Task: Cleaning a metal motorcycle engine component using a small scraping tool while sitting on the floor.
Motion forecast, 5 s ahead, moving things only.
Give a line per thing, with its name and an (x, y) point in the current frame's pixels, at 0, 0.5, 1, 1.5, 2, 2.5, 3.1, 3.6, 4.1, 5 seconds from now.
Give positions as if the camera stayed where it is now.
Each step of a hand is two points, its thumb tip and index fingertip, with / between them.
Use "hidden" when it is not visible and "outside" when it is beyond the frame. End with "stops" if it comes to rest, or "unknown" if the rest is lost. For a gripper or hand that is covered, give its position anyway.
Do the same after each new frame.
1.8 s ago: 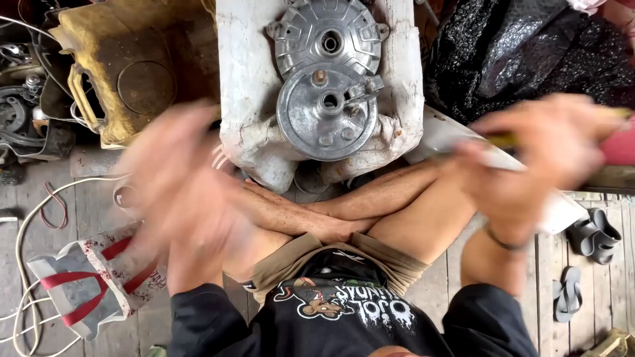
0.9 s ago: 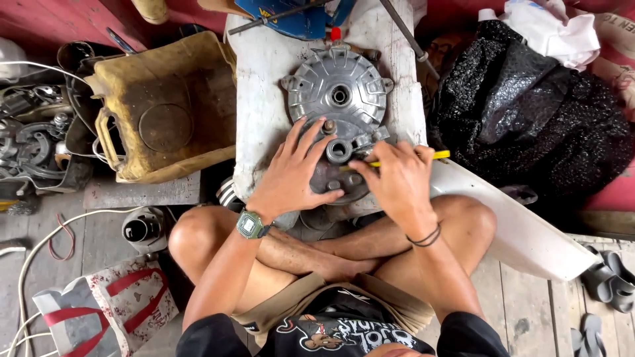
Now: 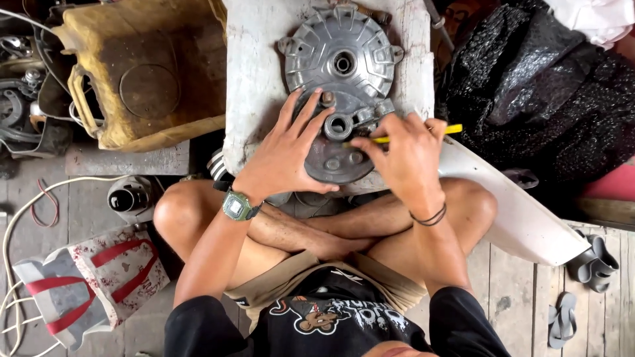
yellow-handled scraping tool: (403, 137) (390, 147) (400, 141) (399, 138) (387, 145) (404, 138) (398, 141) (383, 147) (397, 152) (381, 152)
right hand: (351, 145)/(379, 136) (337, 155)/(366, 147) (349, 147)/(375, 141) (349, 143)/(375, 138) (336, 154)/(364, 146) (352, 144)/(381, 136) (346, 150)/(377, 141) (328, 157)/(355, 148) (347, 150)/(377, 147) (335, 149)/(359, 145)

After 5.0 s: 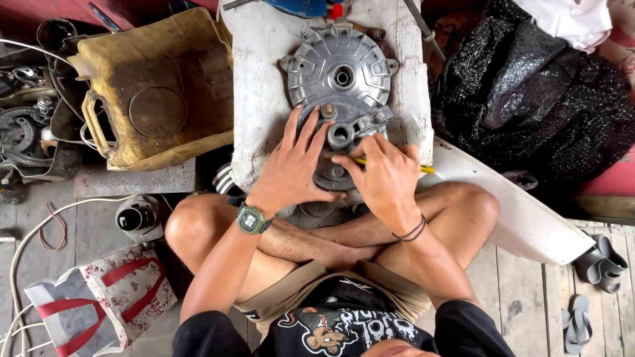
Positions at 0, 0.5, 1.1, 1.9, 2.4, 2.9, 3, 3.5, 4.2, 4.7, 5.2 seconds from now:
yellow-handled scraping tool: (379, 163) (382, 155) (387, 182) (377, 180) (386, 188) (387, 192) (381, 183) (374, 175) (384, 192) (383, 196) (374, 185)
right hand: (335, 161)/(358, 156) (336, 161)/(360, 151) (351, 168)/(367, 172) (347, 163)/(358, 168) (353, 171)/(365, 175) (355, 177)/(368, 180) (349, 165)/(362, 171) (342, 157)/(355, 162) (353, 176)/(366, 179) (354, 178)/(365, 180) (347, 170)/(357, 171)

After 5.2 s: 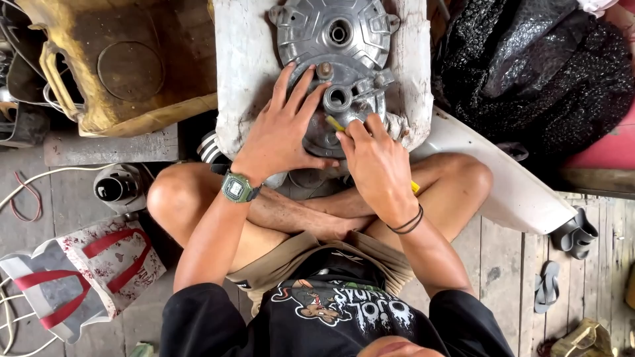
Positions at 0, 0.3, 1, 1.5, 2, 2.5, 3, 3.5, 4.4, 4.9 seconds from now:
yellow-handled scraping tool: (372, 153) (383, 169) (387, 167) (401, 150) (388, 142) (404, 148) (412, 165) (402, 165) (420, 105) (426, 94)
round metal plate with hub and arm: (333, 109) (334, 111) (333, 109) (334, 111) (335, 110) (335, 110) (332, 107) (332, 109) (329, 112) (327, 87)
left hand: (331, 163)/(326, 84) (338, 166)/(326, 85) (337, 165)/(325, 83) (337, 167)/(326, 87) (336, 166)/(327, 86) (340, 167)/(327, 85) (341, 163)/(323, 82) (338, 166)/(322, 84) (347, 121)/(333, 87) (350, 93)/(328, 60)
right hand: (344, 136)/(355, 137) (355, 152)/(366, 149) (359, 154)/(367, 150) (365, 149)/(368, 145) (351, 149)/(355, 149) (366, 147)/(375, 145) (383, 145)/(395, 154) (370, 156)/(382, 162) (385, 102)/(399, 114) (389, 88)/(400, 105)

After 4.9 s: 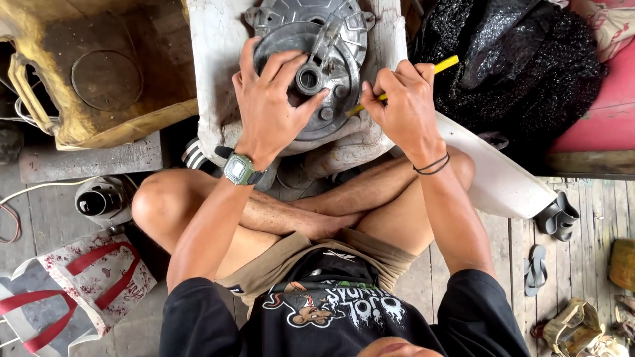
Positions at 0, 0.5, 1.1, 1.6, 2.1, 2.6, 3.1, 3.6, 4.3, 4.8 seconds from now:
yellow-handled scraping tool: (403, 86) (390, 84) (390, 87) (385, 90) (396, 71) (379, 88) (393, 58) (376, 89) (381, 82) (398, 61)
right hand: (367, 83)/(378, 99) (357, 84)/(368, 98) (349, 90)/(362, 101) (346, 91)/(359, 103) (359, 71)/(370, 82) (347, 87)/(356, 102) (360, 57)/(369, 71) (345, 92)/(351, 101) (349, 84)/(358, 97) (365, 60)/(375, 76)

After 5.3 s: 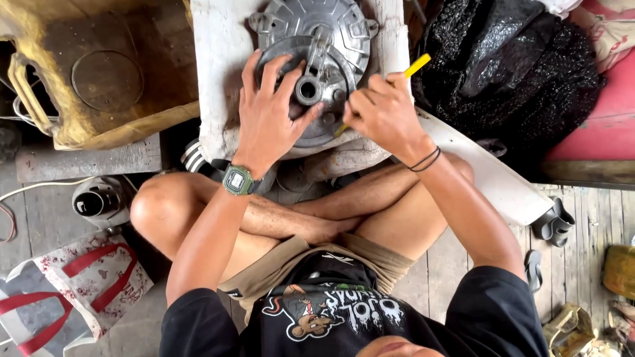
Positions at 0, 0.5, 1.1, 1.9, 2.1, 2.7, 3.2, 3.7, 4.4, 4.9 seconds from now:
yellow-handled scraping tool: (383, 95) (398, 69) (378, 93) (402, 90) (381, 111) (381, 108) (400, 85) (379, 100) (380, 100) (399, 68)
right hand: (351, 96)/(359, 110) (364, 68)/(375, 81) (347, 93)/(355, 107) (363, 82)/(372, 97) (348, 105)/(356, 120) (344, 105)/(351, 115) (360, 80)/(371, 92) (344, 100)/(352, 112) (347, 98)/(356, 111) (363, 63)/(372, 79)

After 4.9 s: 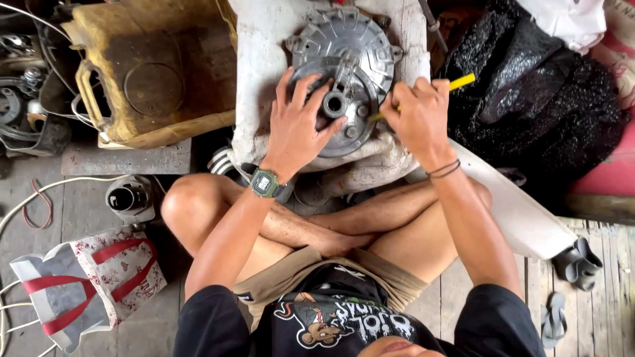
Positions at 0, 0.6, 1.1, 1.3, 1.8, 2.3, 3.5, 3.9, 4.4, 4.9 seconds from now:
yellow-handled scraping tool: (421, 98) (416, 106) (399, 120) (412, 109) (412, 112) (399, 122) (416, 109) (399, 125) (423, 106) (407, 117)
right hand: (388, 92)/(395, 107) (386, 102)/(393, 114) (366, 119)/(377, 133) (380, 106)/(389, 115) (380, 109)/(388, 120) (364, 120)/(371, 132) (383, 106)/(390, 116) (366, 122)/(375, 135) (391, 99)/(398, 113) (376, 113)/(383, 128)

